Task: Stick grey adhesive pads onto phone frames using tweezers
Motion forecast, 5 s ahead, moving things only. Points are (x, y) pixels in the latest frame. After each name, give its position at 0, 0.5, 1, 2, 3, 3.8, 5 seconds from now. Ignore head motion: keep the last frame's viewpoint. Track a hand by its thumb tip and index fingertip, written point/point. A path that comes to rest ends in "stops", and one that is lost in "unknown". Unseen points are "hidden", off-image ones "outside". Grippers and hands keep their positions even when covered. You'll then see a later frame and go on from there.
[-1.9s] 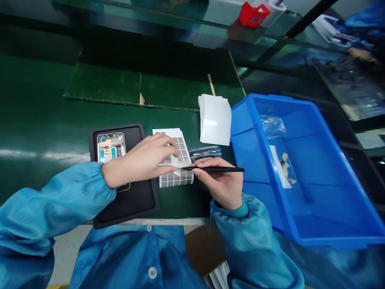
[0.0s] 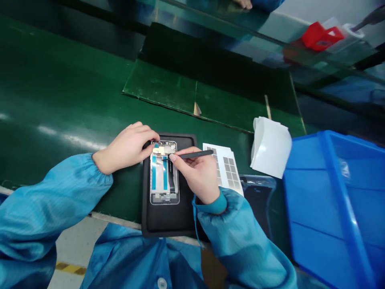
black tweezers: (191, 155) (189, 154) (189, 156) (194, 156) (188, 158) (197, 155) (270, 177)
sheet of grey adhesive pads: (223, 171) (223, 171) (223, 171) (223, 171) (223, 171) (223, 171) (235, 192)
left hand: (154, 144)/(158, 141) (154, 150)/(158, 149) (153, 150)/(157, 149) (152, 164)/(158, 159) (155, 169)/(157, 163) (152, 157)/(138, 158) (212, 206)/(224, 185)
right hand: (170, 155)/(176, 156) (170, 154)/(174, 156) (170, 155)/(174, 156) (175, 153)/(178, 154) (172, 155)/(174, 155) (177, 151)/(180, 152) (267, 175)/(254, 172)

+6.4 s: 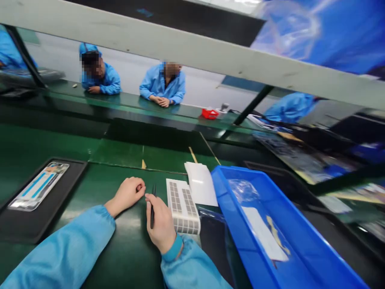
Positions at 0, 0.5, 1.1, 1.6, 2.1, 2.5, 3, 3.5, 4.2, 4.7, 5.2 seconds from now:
black tweezers: (153, 207) (146, 201) (144, 206) (150, 202) (147, 206) (146, 211) (137, 218) (138, 223) (139, 231) stops
right hand: (147, 203)/(142, 194) (138, 203)/(137, 197) (137, 203)/(134, 197) (147, 200)/(146, 189) (142, 204)/(141, 194) (139, 208)/(139, 198) (132, 218)/(129, 209) (133, 219)/(128, 213) (131, 220)/(128, 220) stops

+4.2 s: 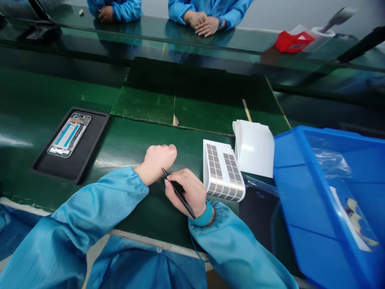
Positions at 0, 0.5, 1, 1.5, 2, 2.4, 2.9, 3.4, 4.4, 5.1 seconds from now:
black tweezers: (179, 193) (177, 193) (177, 193) (177, 192) (177, 192) (177, 192) (177, 192) (177, 193) (169, 198) (168, 199)
right hand: (168, 180)/(166, 180) (166, 181)/(164, 182) (167, 180)/(165, 180) (167, 180)/(165, 179) (167, 180)/(164, 180) (167, 180)/(164, 180) (167, 180)/(164, 179) (167, 180)/(164, 180) (157, 191)/(154, 191) (156, 191)/(153, 192)

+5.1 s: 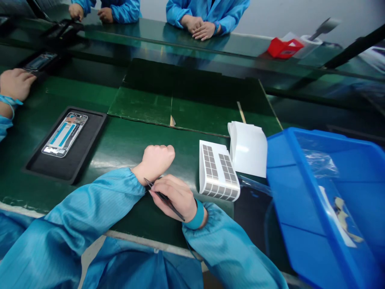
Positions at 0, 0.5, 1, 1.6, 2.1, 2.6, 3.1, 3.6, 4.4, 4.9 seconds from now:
black tweezers: (164, 199) (167, 198) (189, 170) stops
right hand: (153, 192)/(149, 192) (157, 189)/(153, 189) (177, 159)/(178, 160) (177, 160)/(175, 161) (179, 159)/(178, 158) stops

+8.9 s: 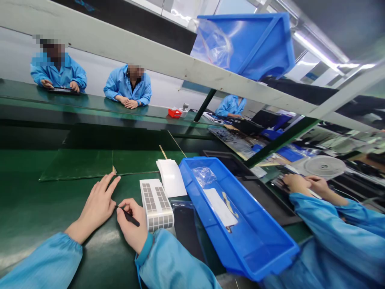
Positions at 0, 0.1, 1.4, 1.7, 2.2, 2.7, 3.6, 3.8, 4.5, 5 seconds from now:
black tweezers: (128, 216) (127, 214) (124, 208) stops
left hand: (107, 197)/(119, 176) (108, 196)/(117, 175) (117, 197)/(123, 191) (117, 197)/(123, 192) (116, 198)/(122, 193) (114, 199)/(122, 193) (116, 198)/(121, 194) (116, 197)/(121, 191) (116, 196)/(121, 192) (107, 188)/(114, 180)
right hand: (120, 209)/(119, 208) (119, 209)/(119, 208) (119, 206)/(118, 198) (119, 205)/(118, 199) (118, 206)/(117, 199) (116, 208)/(114, 203) (118, 208)/(114, 203) (119, 207)/(115, 203) (121, 205)/(117, 199) (120, 207)/(118, 200)

